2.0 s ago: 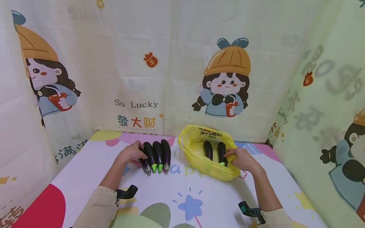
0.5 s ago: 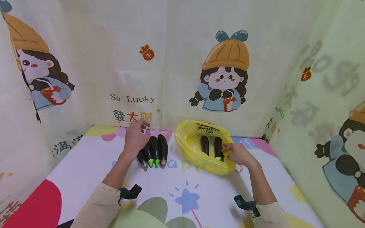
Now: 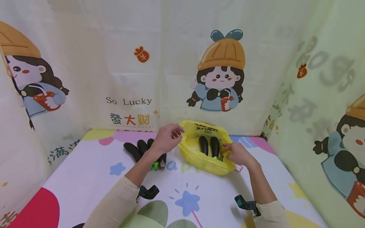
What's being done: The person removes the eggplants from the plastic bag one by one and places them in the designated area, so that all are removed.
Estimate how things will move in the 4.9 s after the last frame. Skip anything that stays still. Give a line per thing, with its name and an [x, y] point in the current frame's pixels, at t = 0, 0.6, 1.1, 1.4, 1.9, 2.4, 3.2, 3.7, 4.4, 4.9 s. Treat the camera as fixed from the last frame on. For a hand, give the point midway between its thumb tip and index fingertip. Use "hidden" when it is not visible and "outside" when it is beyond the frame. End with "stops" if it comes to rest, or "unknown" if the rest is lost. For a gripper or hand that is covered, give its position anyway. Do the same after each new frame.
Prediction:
dark purple eggplant with green stem: [204, 146] [204, 146] [205, 147] [206, 148] [205, 148] [204, 147] [203, 144] [203, 140] [201, 138] [195, 143]
left hand: [182, 135] [205, 144] [209, 147] [209, 149] [208, 148] [207, 147] [207, 144] [207, 138] [204, 133] [198, 140]

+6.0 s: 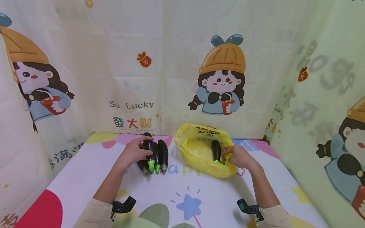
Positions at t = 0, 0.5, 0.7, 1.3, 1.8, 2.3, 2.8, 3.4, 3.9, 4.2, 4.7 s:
dark purple eggplant with green stem: [149, 151] [128, 152] [127, 156] [127, 161] [130, 162] [130, 161] [130, 160] [129, 159] stops
left hand: [151, 147] [129, 150] [128, 152] [126, 158] [128, 158] [128, 156] [129, 155] [129, 153] [126, 153] [125, 153] [121, 149]

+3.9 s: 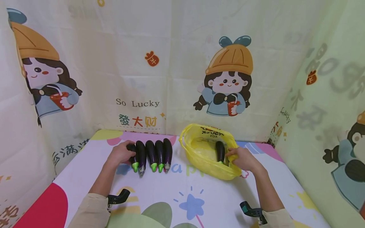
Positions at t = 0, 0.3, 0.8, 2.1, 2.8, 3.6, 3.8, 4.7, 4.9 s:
dark purple eggplant with green stem: [220, 152] [220, 152] [220, 152] [220, 152] [221, 154] [218, 151] [218, 150] [215, 146] [216, 146]
left hand: [131, 150] [130, 151] [126, 146] [215, 148] [225, 155] [222, 154] [222, 152] [219, 145] [220, 144]

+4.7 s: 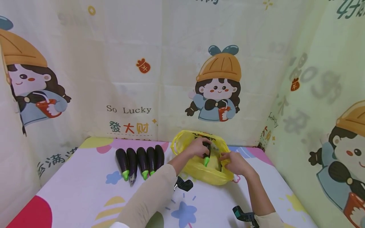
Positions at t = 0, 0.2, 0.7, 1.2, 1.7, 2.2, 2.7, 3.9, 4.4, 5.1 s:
dark purple eggplant with green stem: [206, 151] [207, 151] [206, 149] [194, 150] [179, 149] [164, 147] [152, 148] [135, 153] stops
left hand: [211, 150] [212, 149] [210, 150] [199, 151] [182, 149] [166, 146] [155, 147] [137, 152] [138, 152] [137, 149]

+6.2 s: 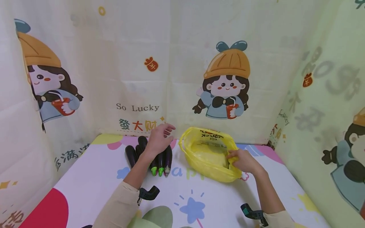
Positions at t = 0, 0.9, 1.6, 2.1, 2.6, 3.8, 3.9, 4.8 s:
dark purple eggplant with green stem: hidden [228, 158] [228, 158] [229, 158] [229, 159] [230, 160] [229, 160] [220, 153]
left hand: [174, 134] [215, 151] [226, 158] [229, 157] [233, 158] [234, 157] [234, 158] [224, 153]

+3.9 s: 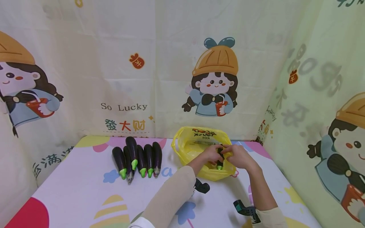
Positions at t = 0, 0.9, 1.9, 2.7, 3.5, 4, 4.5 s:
dark purple eggplant with green stem: [220, 158] [210, 152] [202, 145] [201, 148] [194, 147] [178, 146] [166, 144]
left hand: [224, 156] [214, 151] [205, 143] [205, 145] [197, 146] [181, 144] [168, 141]

